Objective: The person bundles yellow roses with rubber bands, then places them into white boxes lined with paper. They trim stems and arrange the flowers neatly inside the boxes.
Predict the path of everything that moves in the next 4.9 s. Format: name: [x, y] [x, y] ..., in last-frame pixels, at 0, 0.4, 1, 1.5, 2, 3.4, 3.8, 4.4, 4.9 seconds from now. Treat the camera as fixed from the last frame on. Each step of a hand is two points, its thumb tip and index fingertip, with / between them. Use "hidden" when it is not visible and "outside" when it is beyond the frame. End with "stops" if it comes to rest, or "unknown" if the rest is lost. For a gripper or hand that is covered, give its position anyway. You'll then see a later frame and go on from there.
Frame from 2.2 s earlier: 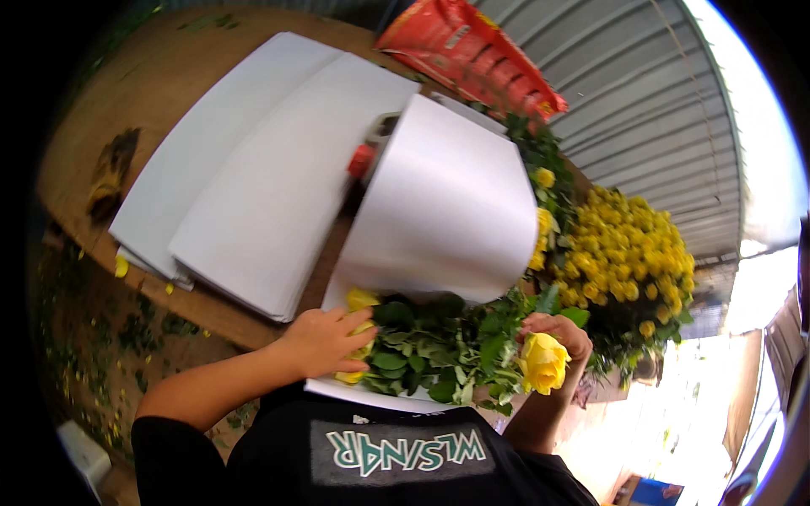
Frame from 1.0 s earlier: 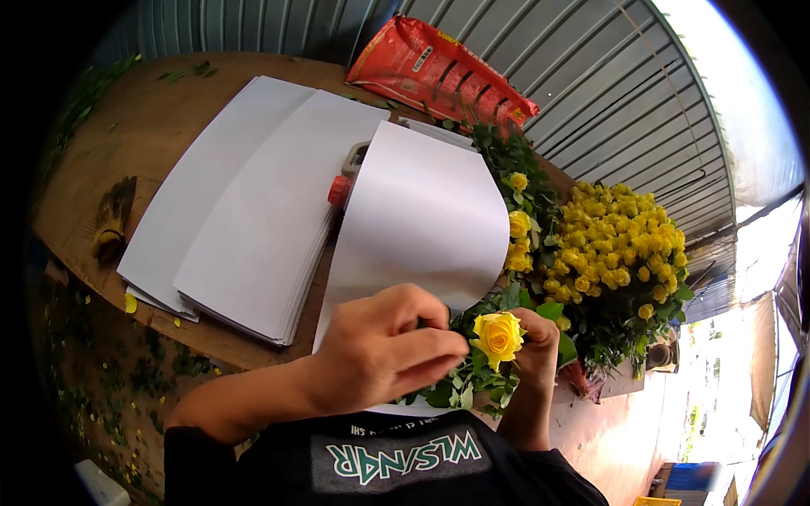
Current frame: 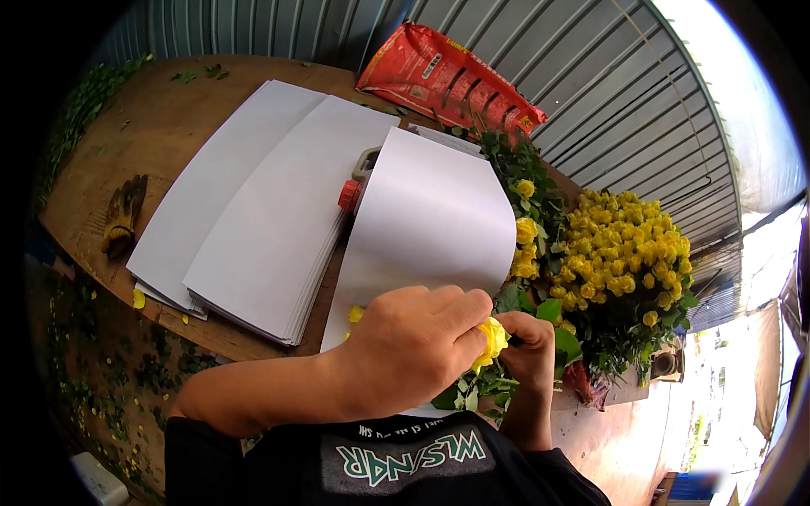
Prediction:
yellow rose: [490, 340] [503, 343] [664, 307] [380, 307] [372, 307] [376, 302] [381, 303] [376, 300] [371, 308]
left hand: [475, 345]/[474, 335] [474, 351]/[477, 341] [384, 377]/[390, 363] [379, 382]/[384, 343] [374, 379]/[380, 347] [364, 396]/[371, 373] [368, 394]/[381, 352] [365, 393]/[375, 354] [362, 388]/[367, 359]
right hand: [484, 342]/[484, 327] [488, 340]/[493, 327] [639, 327]/[648, 314] [405, 319]/[409, 309] [401, 316]/[400, 314] [395, 336]/[395, 332] [398, 331]/[400, 334] [408, 311]/[402, 302] [401, 322]/[398, 311]

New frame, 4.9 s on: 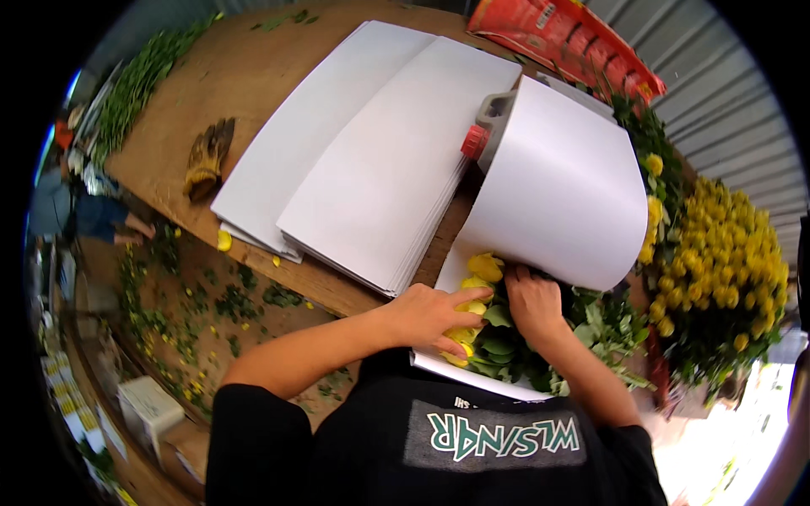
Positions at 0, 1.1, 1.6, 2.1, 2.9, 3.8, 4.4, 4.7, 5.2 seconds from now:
white corrugated wrapping sheet: [557, 190] [557, 190] [557, 190] [557, 190] [672, 225] [492, 332] [478, 312] [459, 300] [460, 286]
left hand: [464, 354]/[475, 323] [477, 300]/[484, 296] [473, 306]/[480, 298] [458, 352]/[481, 300] [466, 348]/[491, 298] [503, 359]/[481, 358] [430, 371]/[450, 358] [419, 367]/[435, 354] [417, 368]/[435, 350]
right hand: [515, 287]/[514, 274] [483, 357]/[494, 349] [471, 357]/[487, 344] [460, 367]/[488, 356] [543, 283]/[528, 243] [471, 324]/[485, 272] [463, 429]/[456, 421] [684, 374]/[690, 360] [770, 341]/[777, 342]

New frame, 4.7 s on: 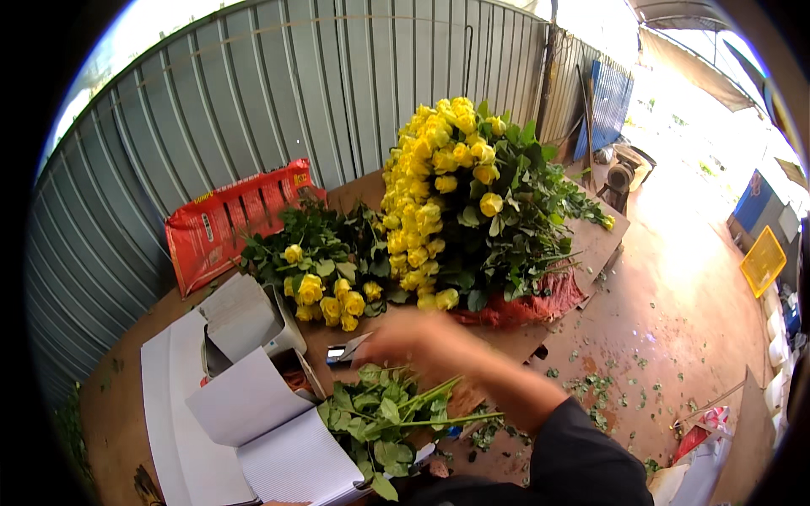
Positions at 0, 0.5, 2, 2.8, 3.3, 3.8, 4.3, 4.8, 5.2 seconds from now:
white corrugated wrapping sheet: [301, 466] [296, 458] [301, 459] [302, 465] [303, 456] [312, 454] [311, 454] [291, 471] [284, 468]
yellow rose: hidden hidden hidden hidden [611, 108] [413, 308] [276, 441] [280, 464] [280, 464]
yellow rose: hidden hidden hidden hidden [642, 136] [391, 392] [239, 465] [257, 487] [257, 487]
yellow rose: hidden hidden hidden hidden [602, 64] [376, 244] [255, 417] [264, 435] [261, 425]
yellow rose: hidden hidden hidden hidden [653, 95] [472, 249] [261, 408] [264, 418] [259, 402]
left hand: outside outside/[307, 505] outside/[309, 503] outside/[314, 502] outside/[309, 500] outside/[330, 502] outside/[337, 501] outside/[335, 493] [324, 505]/[319, 466]
right hand: [393, 359]/[371, 352] [539, 138]/[545, 127] [508, 118]/[516, 107] [481, 139]/[481, 123] [591, 122]/[608, 95] [420, 299]/[435, 239] [289, 438]/[265, 404] [295, 437]/[265, 404] [282, 411]/[271, 404]

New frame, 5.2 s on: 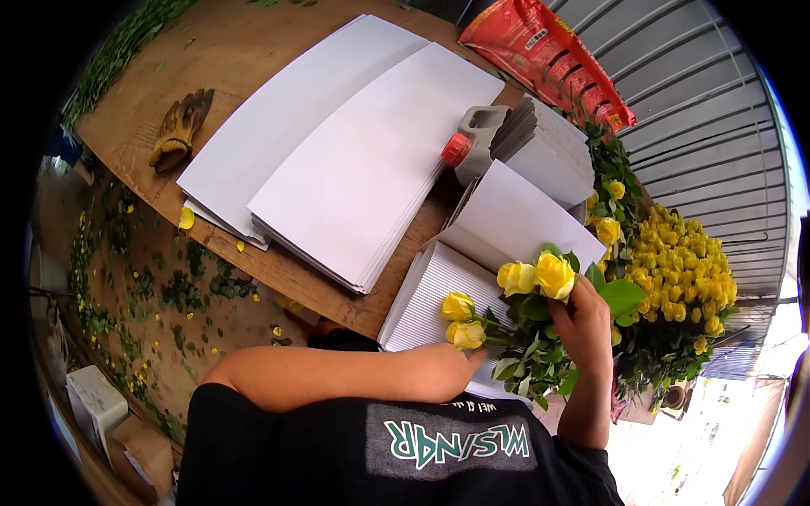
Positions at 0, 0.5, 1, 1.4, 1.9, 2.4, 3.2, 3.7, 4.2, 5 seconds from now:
white corrugated wrapping sheet: [437, 304] [441, 296] [441, 299] [463, 309] [511, 299] stops
yellow rose: [458, 307] [458, 307] [485, 318] [510, 357] [519, 342] [523, 325] [539, 335] [534, 347] [546, 343] [550, 343]
yellow rose: [515, 278] [477, 270] stops
yellow rose: [554, 275] [625, 269] [562, 244] stops
left hand: [449, 383]/[482, 346] [445, 382]/[476, 348] [452, 384]/[461, 370] [461, 398]/[452, 378] [512, 361]/[517, 334] [525, 359]/[530, 351] [540, 345]/[548, 328] [540, 348]/[549, 334] [534, 362]/[547, 356] [538, 346]/[556, 343]
right hand: [554, 302]/[553, 284] [607, 290]/[621, 270] [500, 334]/[502, 321] [507, 351]/[512, 346] [503, 353]/[507, 343] [513, 337]/[511, 333] [523, 338]/[521, 330] [518, 345]/[519, 333] [522, 342]/[524, 331] [525, 343]/[535, 336]

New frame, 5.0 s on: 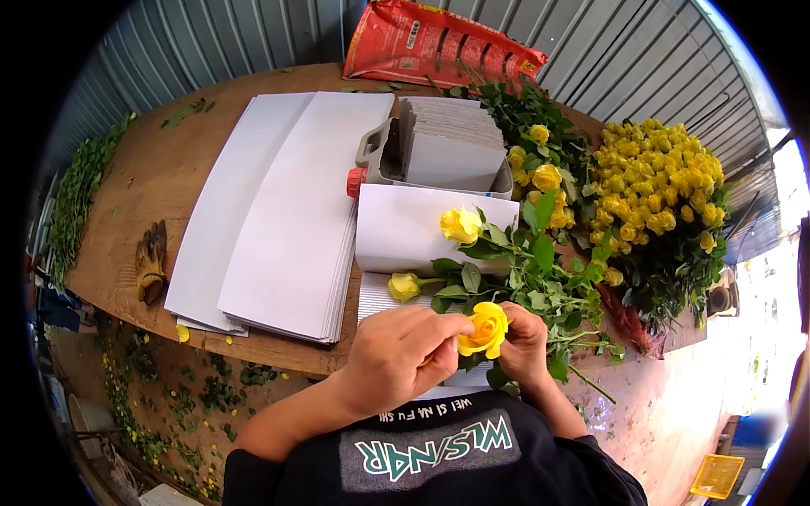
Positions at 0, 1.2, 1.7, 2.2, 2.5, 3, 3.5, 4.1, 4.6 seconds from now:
yellow rose: [485, 329] [490, 313] [494, 317] [477, 316] [472, 322] [485, 313] [496, 307] stops
left hand: [450, 341]/[464, 332] [471, 340]/[458, 336] [474, 362]/[468, 358] [462, 337]/[457, 316] [467, 349]/[460, 325] [480, 371]/[492, 352] [478, 372]/[491, 357] [562, 396]/[600, 370] [473, 325]/[475, 311]
right hand: [477, 334]/[481, 325] [480, 317]/[485, 314] [484, 314]/[491, 314] [477, 321]/[482, 314] [475, 323]/[480, 314] [478, 319]/[482, 314] [483, 318]/[484, 313] [484, 321]/[487, 319] [478, 323]/[486, 314]

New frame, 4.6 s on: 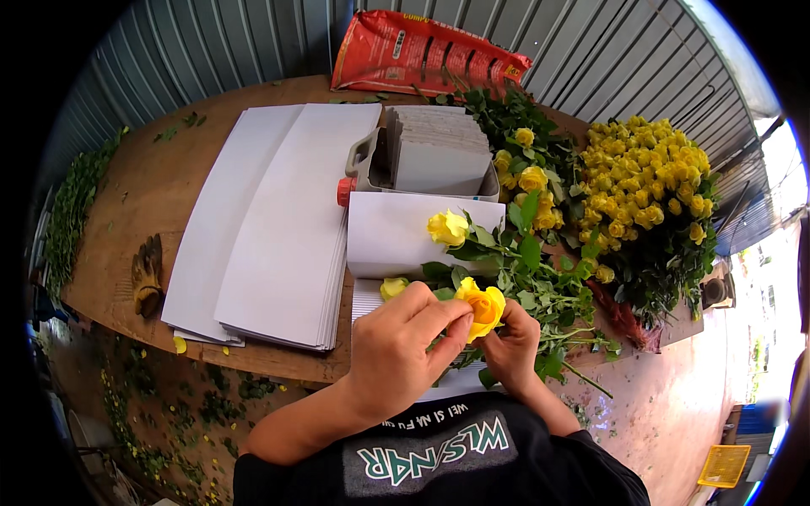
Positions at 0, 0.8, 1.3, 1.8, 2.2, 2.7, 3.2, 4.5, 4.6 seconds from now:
yellow rose: [480, 307] [497, 312] [489, 318] [493, 353] [478, 361] [688, 263] [402, 374] hidden hidden
yellow rose: [399, 357] [399, 357] [399, 357] [399, 357] [399, 357] [399, 358] [409, 351] [402, 336] [404, 335]
left hand: [463, 323]/[463, 309] [473, 335]/[476, 325] [506, 387]/[514, 384] [462, 337]/[482, 326] [400, 308]/[420, 298] [374, 354]/[379, 338] [403, 361]/[417, 345] [401, 380]/[405, 368] [401, 379]/[406, 368]
right hand: [469, 323]/[476, 315] [476, 322]/[484, 313] [468, 327]/[483, 314] [467, 342]/[483, 323] [469, 341]/[478, 327] [656, 295]/[656, 274] [427, 381]/[425, 371] [430, 341]/[428, 332] [429, 343]/[429, 332]

